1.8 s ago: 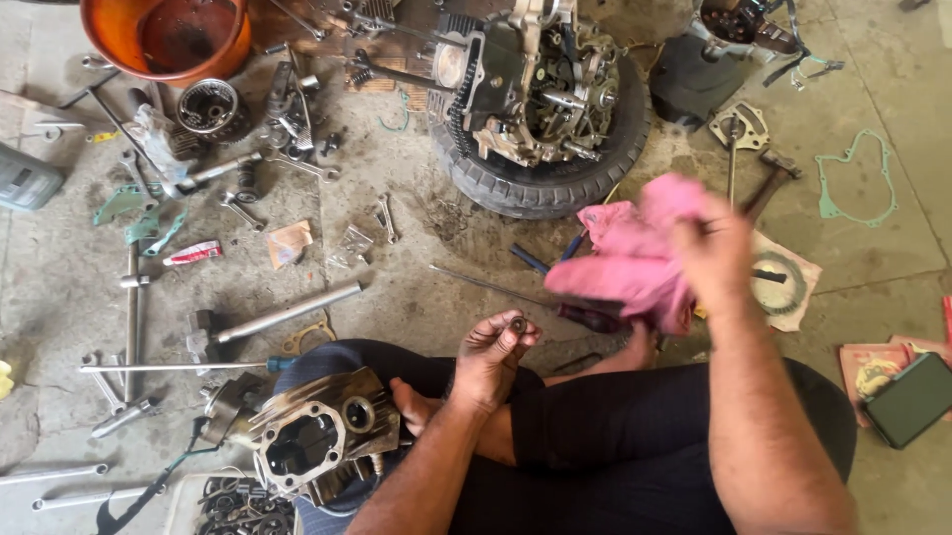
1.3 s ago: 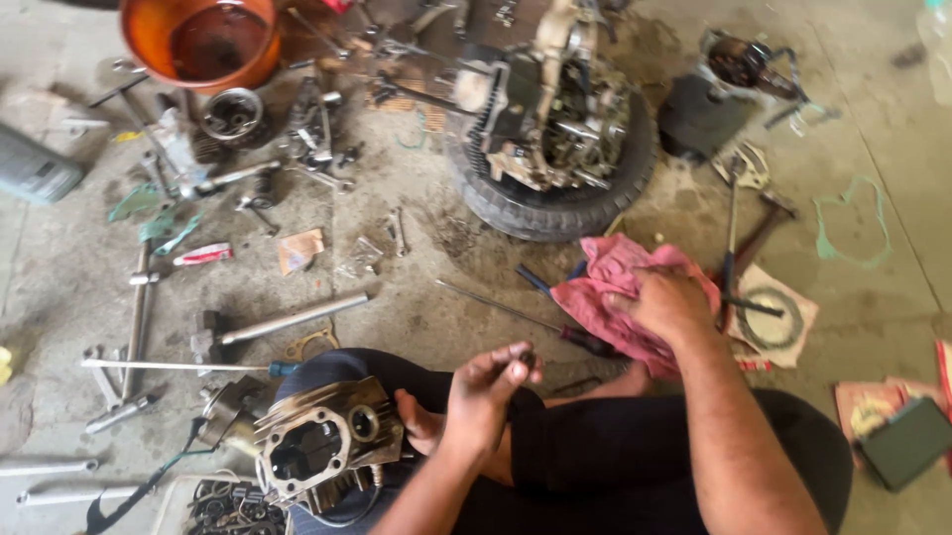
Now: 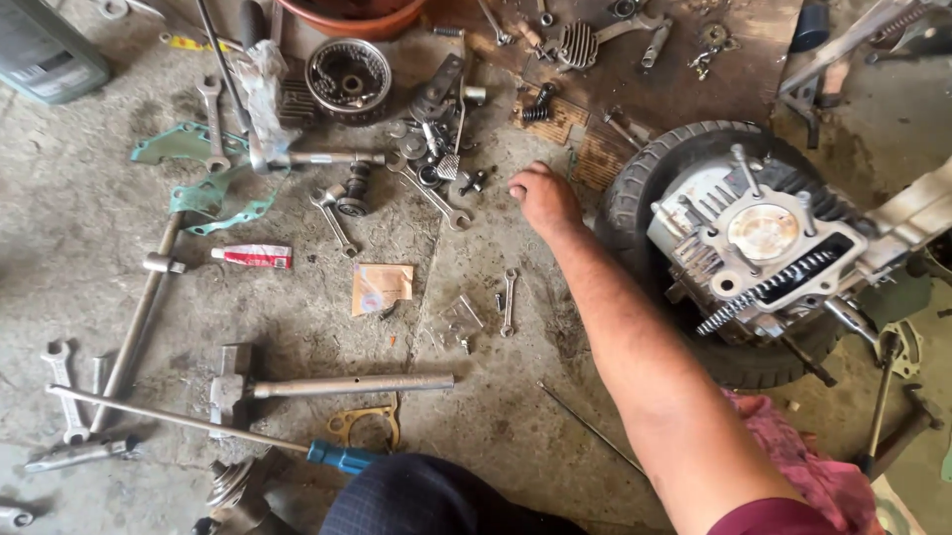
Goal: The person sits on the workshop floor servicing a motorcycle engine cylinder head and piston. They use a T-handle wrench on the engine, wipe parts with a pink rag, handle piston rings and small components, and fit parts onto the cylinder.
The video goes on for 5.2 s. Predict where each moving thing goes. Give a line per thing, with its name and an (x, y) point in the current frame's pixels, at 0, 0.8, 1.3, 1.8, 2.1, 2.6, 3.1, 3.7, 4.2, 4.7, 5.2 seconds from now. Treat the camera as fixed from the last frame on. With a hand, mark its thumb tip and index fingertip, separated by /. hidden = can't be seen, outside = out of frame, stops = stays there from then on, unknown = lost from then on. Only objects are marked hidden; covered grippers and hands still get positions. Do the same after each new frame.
small dark valve seal: hidden hidden hidden hidden (800, 508) (789, 526) (759, 491) hidden hidden hidden hidden
right hand: (513, 191)/(510, 185) (495, 185)/(494, 188) (686, 429)/(683, 420) (834, 484)/(824, 473) (886, 506)/(871, 504) (839, 511)/(824, 491) (810, 504)/(794, 492) (754, 462)/(755, 460) (710, 424)/(708, 430) (772, 458)/(760, 444) (805, 479)/(808, 466)

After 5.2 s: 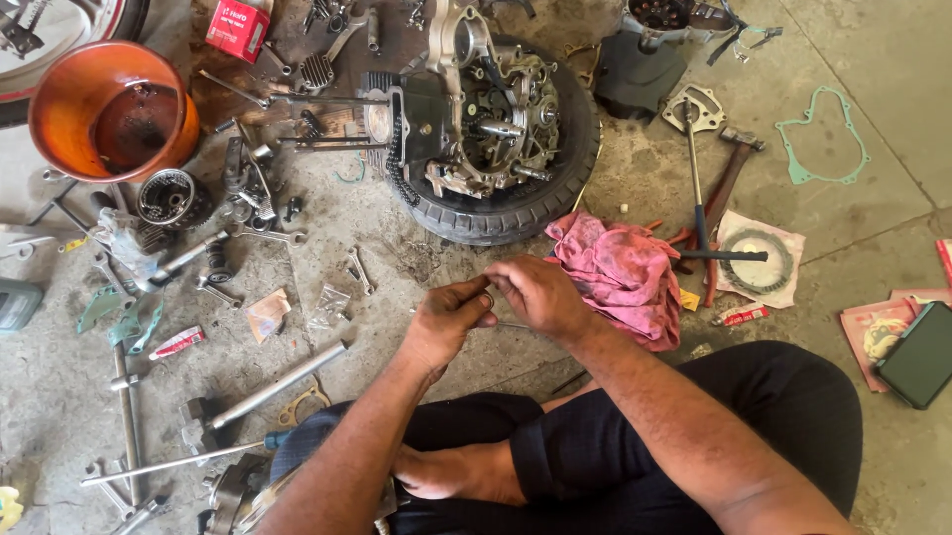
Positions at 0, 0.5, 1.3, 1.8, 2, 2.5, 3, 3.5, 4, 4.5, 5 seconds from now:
left hand: (488, 298)/(488, 278) (473, 290)/(476, 270) (482, 293)/(483, 275) (472, 287)/(472, 264) (473, 287)/(471, 266) (476, 287)/(471, 260) (478, 287)/(471, 263) (479, 287)/(470, 263) (478, 290)/(471, 266) stops
right hand: (496, 281)/(491, 271) (489, 282)/(482, 274) (486, 290)/(486, 279) (504, 268)/(499, 266) (508, 267)/(494, 263) (515, 271)/(505, 267) (518, 264)/(508, 258) (517, 268)/(502, 262) (508, 268)/(498, 258) (490, 282)/(483, 272) (486, 285)/(487, 275)

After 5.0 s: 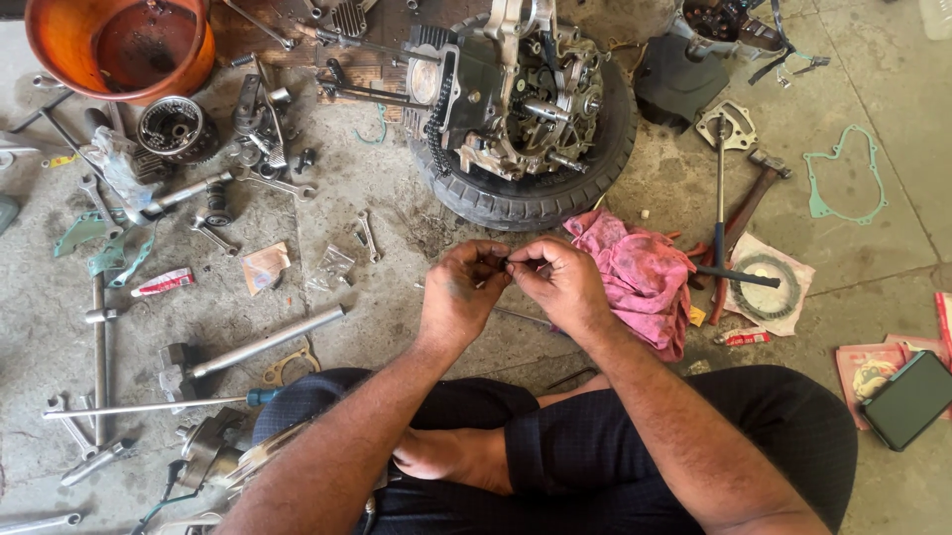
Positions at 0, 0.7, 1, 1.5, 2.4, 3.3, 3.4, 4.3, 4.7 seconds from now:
small dark valve seal: (503, 263) (504, 264) hidden hidden (529, 310) (321, 168) (324, 145) hidden hidden
black valve spring: (336, 73) (336, 73) (336, 73) (336, 73) (336, 73) hidden hidden (324, 208) (407, 321)
finned metal cylinder head: (265, 461) (265, 461) (265, 461) (265, 461) (286, 513) hidden hidden hidden hidden
left hand: (507, 275)/(502, 253) (500, 275)/(494, 256) (492, 269)/(482, 242) (323, 291)/(307, 256) (253, 496)/(256, 461) unknown
right hand: (512, 269)/(514, 258) (514, 271)/(506, 254) (517, 267)/(513, 257) (524, 306)/(524, 303) (521, 316)/(527, 308) (311, 172)/(321, 164) (308, 148)/(317, 143) (300, 219)/(312, 194) (404, 352)/(407, 306)

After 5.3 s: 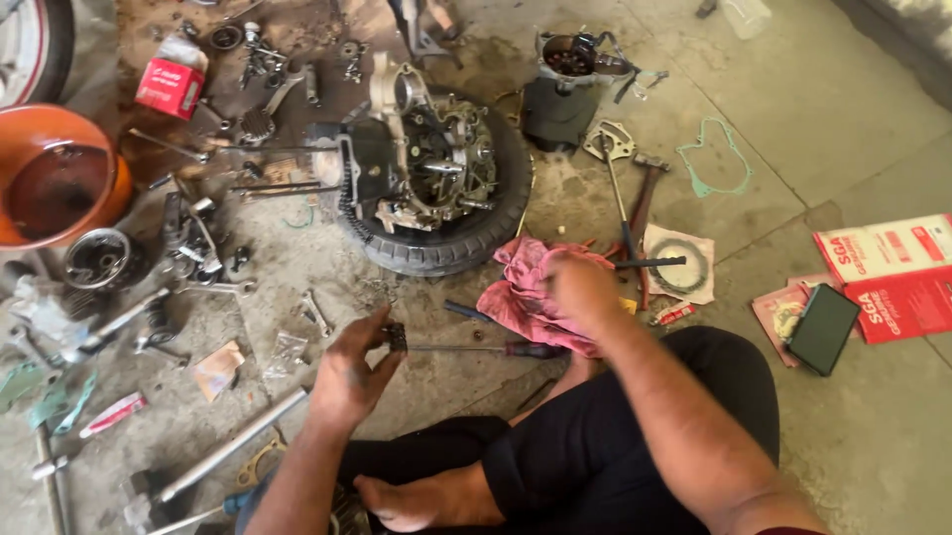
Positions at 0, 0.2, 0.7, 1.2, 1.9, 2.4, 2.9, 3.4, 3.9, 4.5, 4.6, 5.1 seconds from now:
pink rag: (538, 294) (543, 289) (512, 306) (512, 347) (499, 338) (479, 340) (465, 376) (486, 373) (474, 353) (481, 340) (475, 333) (484, 343)
black valve spring: (396, 337) (395, 341) hidden hidden hidden hidden hidden hidden hidden (400, 393) (414, 389) (438, 374)
left hand: (399, 356)/(386, 304) (404, 342)/(389, 289) (465, 360)/(431, 296) (491, 387)/(467, 307) (471, 363)/(430, 283) (480, 352)/(435, 280) (439, 378)/(414, 307) (447, 372)/(401, 295) (462, 387)/(426, 318) (464, 374)/(407, 304) (473, 383)/(416, 304) (467, 384)/(419, 308)
right hand: (550, 286)/(542, 284) (572, 294)/(582, 288) (493, 327)/(470, 300) (478, 324)/(480, 311) (489, 313)/(479, 304) (417, 346)/(404, 328) (451, 350)/(475, 268) (473, 325)/(438, 285) (464, 368)/(454, 342) (490, 332)/(478, 342) (481, 349)/(472, 356) (479, 334)/(473, 340)

